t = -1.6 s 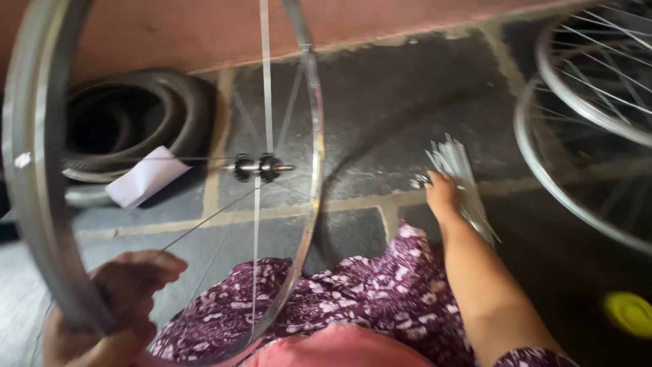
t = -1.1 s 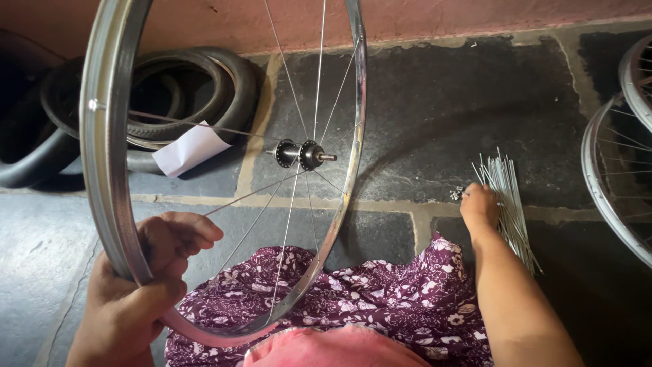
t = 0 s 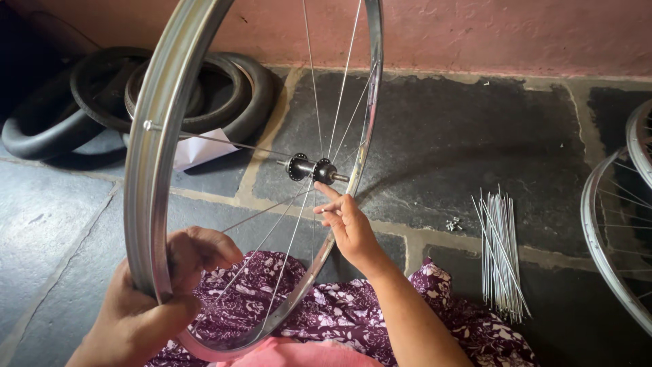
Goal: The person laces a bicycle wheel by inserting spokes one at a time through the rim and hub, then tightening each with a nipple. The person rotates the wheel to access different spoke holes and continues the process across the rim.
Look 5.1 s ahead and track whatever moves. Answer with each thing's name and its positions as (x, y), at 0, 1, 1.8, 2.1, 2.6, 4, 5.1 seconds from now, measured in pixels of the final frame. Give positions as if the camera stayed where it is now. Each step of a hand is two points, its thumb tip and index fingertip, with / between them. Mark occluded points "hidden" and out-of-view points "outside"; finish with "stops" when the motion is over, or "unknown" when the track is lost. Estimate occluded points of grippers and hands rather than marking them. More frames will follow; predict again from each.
partly laced silver bicycle wheel with black hub: (311, 169) (295, 183) (127, 310) outside (122, 342) outside outside
left hand: (188, 308)/(177, 286) (147, 351)/(145, 319) outside outside outside outside outside
right hand: (327, 212)/(328, 212) (324, 219)/(323, 215) outside outside outside unknown

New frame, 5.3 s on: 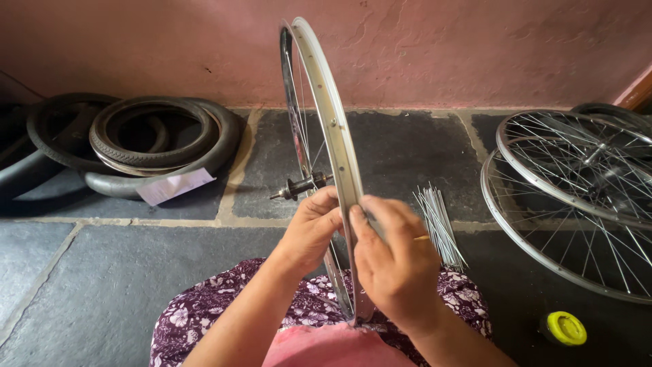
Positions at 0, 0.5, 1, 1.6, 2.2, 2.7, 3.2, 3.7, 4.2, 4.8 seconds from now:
partly laced silver bicycle wheel with black hub: (310, 183) (301, 190) (296, 185) stops
left hand: (345, 211)/(353, 204) (344, 214)/(358, 210) (338, 213)/(353, 205) (338, 213)/(350, 204) (343, 212)/(357, 211) (339, 216)/(351, 209) (341, 214)/(353, 211) (341, 211)/(353, 208) (368, 258)/(340, 199) (360, 255)/(337, 198)
right hand: (362, 230)/(356, 208) (366, 241)/(352, 214) (361, 238)/(351, 212) (361, 255)/(377, 221) (365, 258)/(378, 228) (364, 262)/(376, 232) (363, 262)/(373, 232) (361, 262)/(372, 232) (363, 168)/(366, 133) (331, 141)/(318, 126)

